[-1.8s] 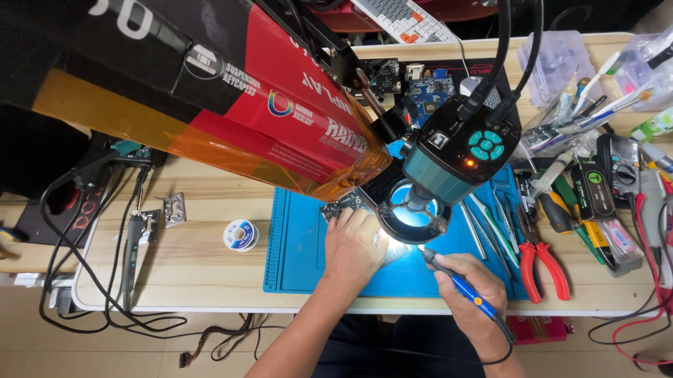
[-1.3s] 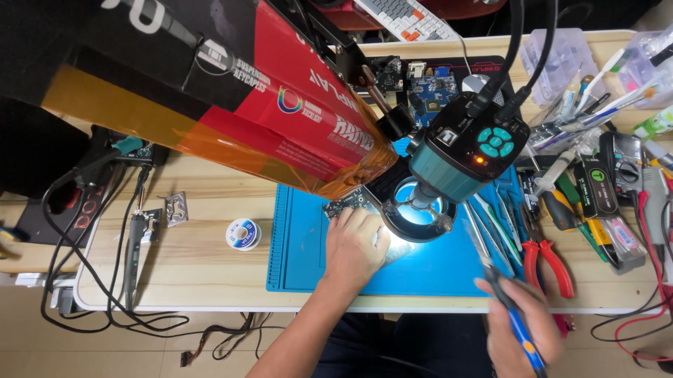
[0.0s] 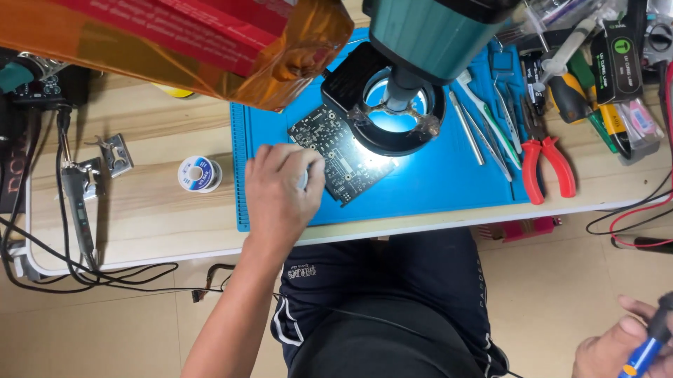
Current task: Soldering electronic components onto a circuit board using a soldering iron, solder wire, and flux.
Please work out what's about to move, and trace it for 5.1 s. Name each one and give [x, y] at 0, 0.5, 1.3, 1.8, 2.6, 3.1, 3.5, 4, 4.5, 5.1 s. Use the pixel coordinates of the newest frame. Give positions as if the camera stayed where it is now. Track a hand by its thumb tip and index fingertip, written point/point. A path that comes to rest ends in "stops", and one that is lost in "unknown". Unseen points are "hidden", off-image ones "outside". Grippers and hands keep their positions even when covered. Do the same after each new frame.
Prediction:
blue soldering iron: [647, 349] [494, 228] [467, 196] [468, 199] [466, 197] [466, 202] [466, 201] [456, 202] [450, 198] [447, 200]
black circuit board: [341, 150] [341, 150] [341, 150] [331, 154] [306, 133] [299, 136] [301, 138] [296, 135] stops
plain white spool: [301, 181] [265, 167] [262, 169] stops
left hand: [314, 159]/[316, 161] [274, 153]/[276, 152] [286, 137]/[289, 129] [275, 132]/[279, 123] [361, 135]/[364, 132] [362, 141]/[361, 148] [365, 165]/[356, 159] [361, 165]/[353, 163] [357, 162]/[353, 160] [356, 163]/[353, 161]
right hand: [642, 323]/[662, 314] [473, 222]/[475, 201] [440, 179]/[440, 165] [444, 183]/[444, 167] [442, 182]/[445, 167] [438, 187]/[441, 168] [437, 188]/[438, 170] [433, 195]/[432, 177] [424, 193]/[423, 173] [422, 195]/[420, 174]

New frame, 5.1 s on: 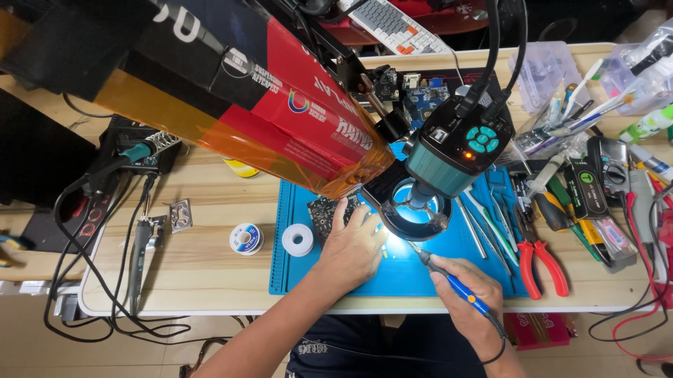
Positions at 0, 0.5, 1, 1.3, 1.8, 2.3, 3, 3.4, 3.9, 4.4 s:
blue soldering iron: [454, 282] [453, 283] [454, 284] [452, 283] [454, 284] [453, 284] [453, 285] [454, 285] [457, 285] [492, 296]
right hand: [433, 276]/[432, 258] [433, 275]/[431, 259] [432, 276]/[432, 259] [432, 276]/[430, 260] [432, 276]/[431, 261] [431, 276]/[431, 261] [431, 277]/[431, 262] [431, 277]/[431, 262] [434, 277]/[433, 263] [476, 289]/[484, 271]

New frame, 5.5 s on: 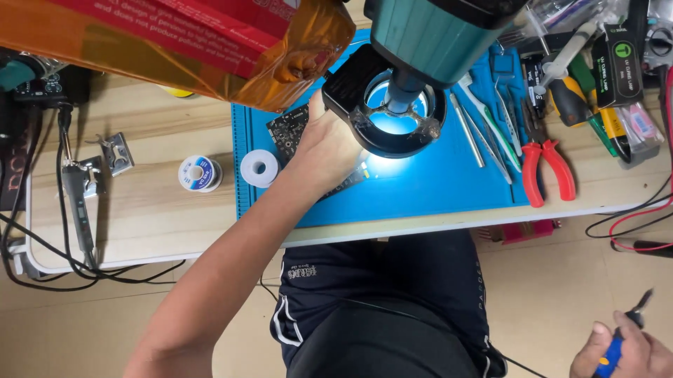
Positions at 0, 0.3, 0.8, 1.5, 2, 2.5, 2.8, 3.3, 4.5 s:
blue soldering iron: [616, 344] [614, 316] [457, 195] [448, 196] [423, 201] [389, 194] [407, 195] [404, 204] [467, 187]
black circuit board: [302, 142] [301, 139] [310, 145] [310, 145] [310, 145] [314, 147] [334, 144] [338, 142] [329, 121]
left hand: [360, 127]/[360, 89] [361, 129]/[347, 98] [405, 188]/[397, 192] [410, 191]/[401, 198] [356, 197]/[357, 200] [321, 198]/[323, 198] [337, 191]/[337, 192] [363, 198]/[364, 197] [361, 150]/[359, 156]
right hand: [603, 324]/[620, 313] [597, 298]/[616, 286] [426, 185]/[434, 172] [419, 186]/[428, 174] [393, 192]/[398, 173] [365, 188]/[367, 163] [379, 188]/[385, 166] [375, 199]/[375, 181] [449, 176]/[438, 153]

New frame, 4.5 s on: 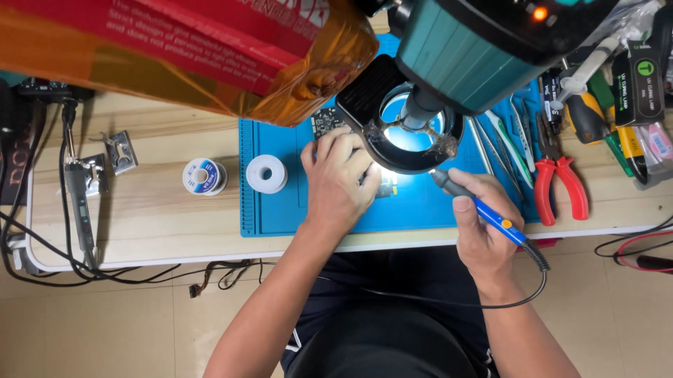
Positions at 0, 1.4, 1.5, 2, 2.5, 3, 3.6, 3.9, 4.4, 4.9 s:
blue soldering iron: [482, 208] [470, 214] [471, 217] [438, 216] [424, 219] [425, 219] [421, 214] [422, 209] [421, 207] [427, 208]
black circuit board: [342, 131] [365, 161] [367, 165] [373, 173] [375, 179] [375, 181] [375, 177] [374, 173] [374, 171] [376, 167]
left hand: [372, 161]/[369, 167] [372, 163]/[375, 148] [371, 157]/[374, 130] [375, 149]/[377, 114] [370, 153]/[374, 136] [373, 158]/[379, 132] [378, 145]/[376, 111] [377, 142]/[376, 106] [376, 150]/[379, 123] [373, 169]/[384, 149]
right hand: [464, 195]/[453, 170] [444, 207]/[446, 185] [445, 209]/[446, 187] [412, 202]/[417, 178] [401, 204]/[408, 180] [403, 207]/[410, 181] [401, 197]/[412, 174] [400, 192]/[412, 174] [400, 186]/[413, 181] [407, 189]/[413, 171]

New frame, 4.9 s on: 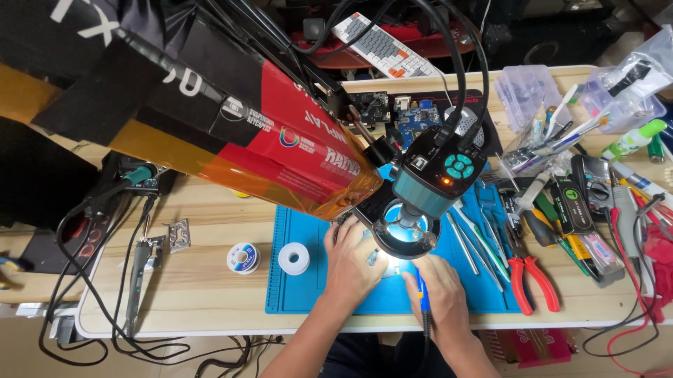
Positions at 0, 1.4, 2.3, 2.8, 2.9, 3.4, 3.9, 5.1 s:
blue soldering iron: [422, 291] [420, 293] [413, 285] [409, 282] [409, 283] [412, 283] stops
black circuit board: [381, 254] [361, 237] [364, 240] [362, 240] [360, 240] stops
left hand: [378, 257]/[386, 242] [385, 273]/[382, 281] [369, 260]/[372, 262] [367, 259]/[368, 264] [367, 261]/[368, 266] [369, 263]/[370, 268] [368, 263]/[370, 269] [383, 272]/[380, 275]
right hand: [405, 275]/[409, 260] [399, 276]/[400, 267] [397, 271]/[402, 264] [393, 272]/[399, 265] [393, 272]/[398, 266] [395, 272]/[402, 269] [395, 272]/[399, 264] [389, 273]/[393, 260]

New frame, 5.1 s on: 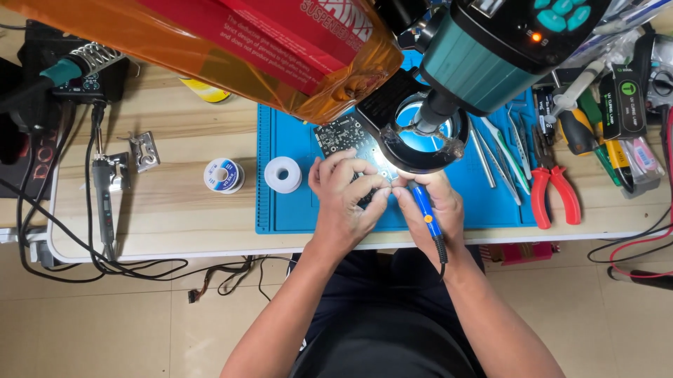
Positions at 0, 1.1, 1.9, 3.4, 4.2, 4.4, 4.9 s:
blue soldering iron: [423, 205] [433, 205] [444, 217] [480, 206] [472, 220] stops
left hand: [387, 187]/[385, 191] [378, 185]/[378, 191] [404, 201]/[401, 207] [377, 165]/[377, 169] [377, 170]/[378, 176] [380, 171]/[379, 176] [383, 173]/[382, 177]
right hand: [395, 189]/[401, 173] [410, 187]/[409, 176] [413, 199]/[420, 180] [454, 188]/[446, 170] [444, 206]/[443, 189] stops

